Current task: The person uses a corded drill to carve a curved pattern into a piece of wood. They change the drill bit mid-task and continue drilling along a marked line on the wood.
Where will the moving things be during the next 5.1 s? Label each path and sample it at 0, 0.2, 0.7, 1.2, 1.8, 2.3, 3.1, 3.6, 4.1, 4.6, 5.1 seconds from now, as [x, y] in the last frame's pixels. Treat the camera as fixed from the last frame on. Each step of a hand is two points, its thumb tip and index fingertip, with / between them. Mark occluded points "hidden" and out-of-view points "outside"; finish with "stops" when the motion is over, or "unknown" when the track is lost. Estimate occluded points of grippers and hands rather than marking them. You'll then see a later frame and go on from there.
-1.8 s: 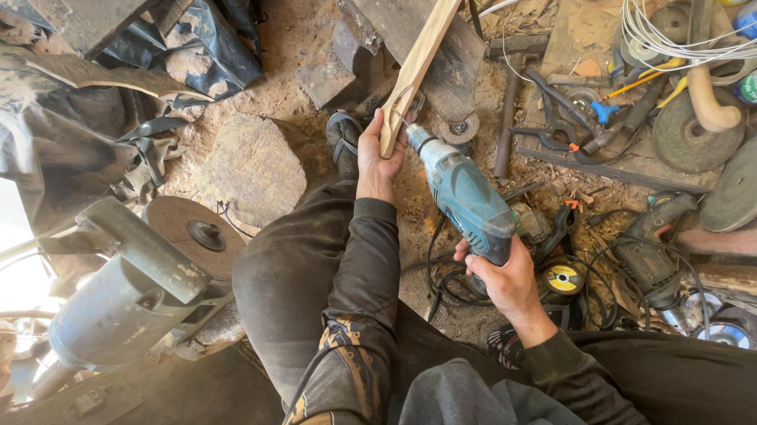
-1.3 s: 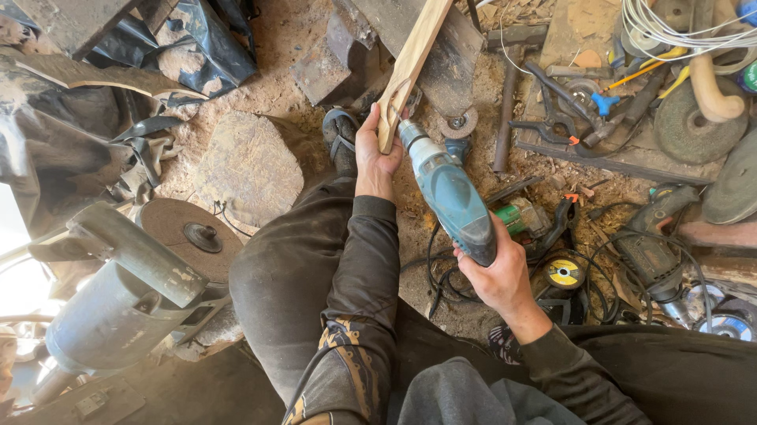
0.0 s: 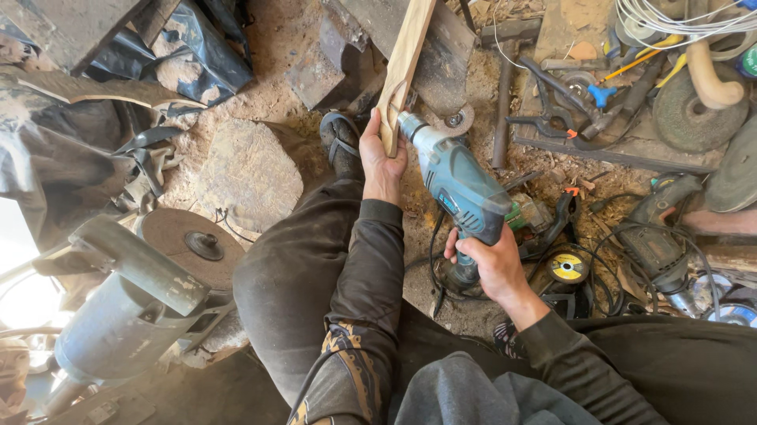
teal corded drill: [461, 189] [468, 189] [476, 190] [473, 189] [470, 192] [483, 167] [473, 186] [484, 155] [489, 154] [487, 164] [478, 175]
long carved wooden piece: [403, 66] [405, 64] [405, 66] [402, 57] [400, 56] [418, 54] [413, 57] [422, 44] [432, 46] [432, 50] [422, 53]
right hand: [461, 242]/[453, 226] [465, 244]/[457, 228] [472, 243]/[460, 228] [472, 243]/[459, 230] [468, 247]/[457, 233] [487, 216]/[474, 203] [469, 240]/[459, 220] [492, 205]/[483, 193] [503, 205]/[495, 195] [496, 213]/[487, 201] [478, 230]/[473, 215]

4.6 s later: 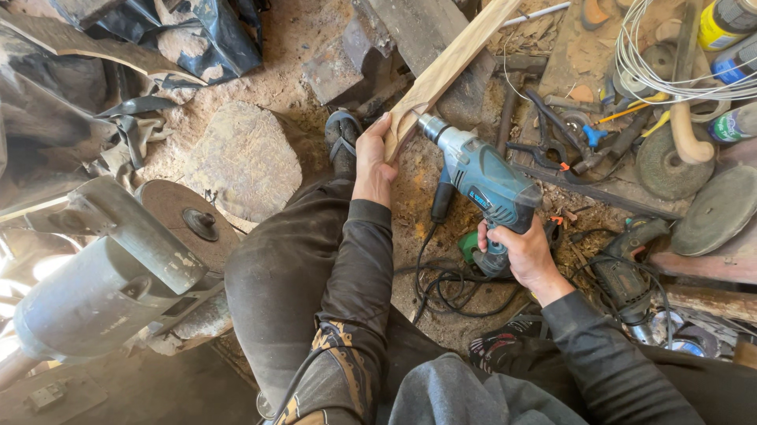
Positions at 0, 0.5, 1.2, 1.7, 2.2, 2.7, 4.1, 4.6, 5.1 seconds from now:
teal corded drill: [490, 183] [480, 192] [595, 208] [630, 207] [588, 192] [525, 192] [546, 188] [535, 190] [525, 185]
long carved wooden piece: [447, 68] [438, 69] [448, 46] [460, 58] outside [365, 119] [411, 117] [415, 147] [420, 150]
left hand: [385, 113]/[392, 110] [388, 113]/[399, 111] [409, 126]/[396, 128] [439, 114]/[424, 118] outside [404, 85]/[380, 80] [413, 81]/[405, 113] [416, 92]/[412, 128] [416, 96]/[417, 129]
right hand: [492, 231]/[485, 218] [473, 245]/[470, 230] [564, 277]/[562, 227] [586, 273]/[585, 225] [552, 278]/[556, 220] [508, 247]/[500, 213] [531, 248]/[517, 214] [518, 243]/[509, 213] [516, 233]/[502, 206]

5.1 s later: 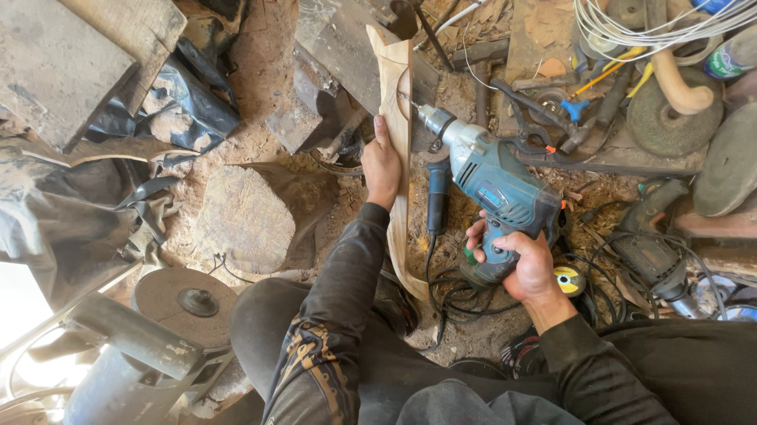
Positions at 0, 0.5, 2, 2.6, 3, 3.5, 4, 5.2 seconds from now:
teal corded drill: [502, 187] [493, 170] [486, 174] [499, 161] [492, 162] [514, 149] [513, 158] [509, 168]
long carved wooden piece: [400, 168] [401, 168] [398, 169] [387, 168] [401, 174] [386, 161] [387, 169] [396, 171]
left hand: [378, 119]/[393, 147] [381, 118]/[396, 146] [374, 117]/[390, 144] [377, 115]/[383, 144] [378, 119]/[391, 146] [381, 115]/[382, 143] [384, 113]/[385, 145] [393, 109]/[392, 137]
right hand: [502, 239]/[484, 212] [499, 215]/[475, 204] [488, 220]/[468, 206] [505, 209]/[482, 200] [497, 212]/[477, 201] [523, 196]/[497, 185] [518, 207]/[502, 189] [514, 216]/[494, 204]

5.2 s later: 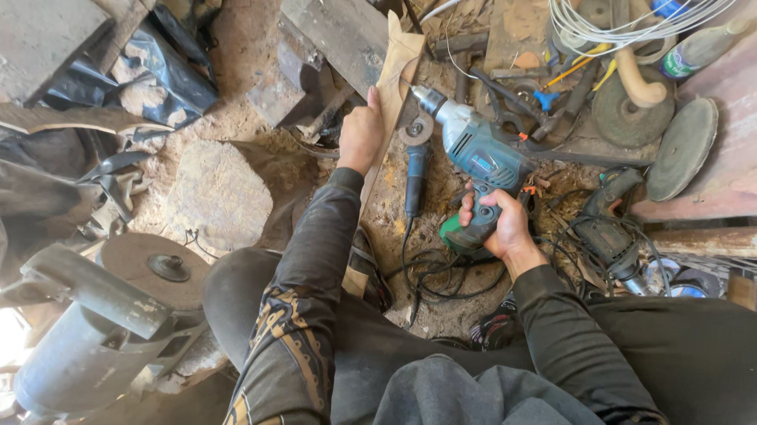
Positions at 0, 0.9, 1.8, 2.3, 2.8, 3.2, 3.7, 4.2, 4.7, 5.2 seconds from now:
teal corded drill: [484, 151] [492, 147] [492, 147] [496, 143] [501, 146] [495, 149] [492, 158] [488, 164] [483, 161] [489, 156]
right hand: [487, 197]/[469, 187] [497, 193]/[477, 186] [498, 193]/[477, 185] [502, 188]/[483, 179] [506, 191]/[487, 180] [499, 196]/[482, 186] [489, 201]/[475, 191] [484, 206]/[470, 194] [485, 205]/[469, 195] [488, 199]/[472, 189]

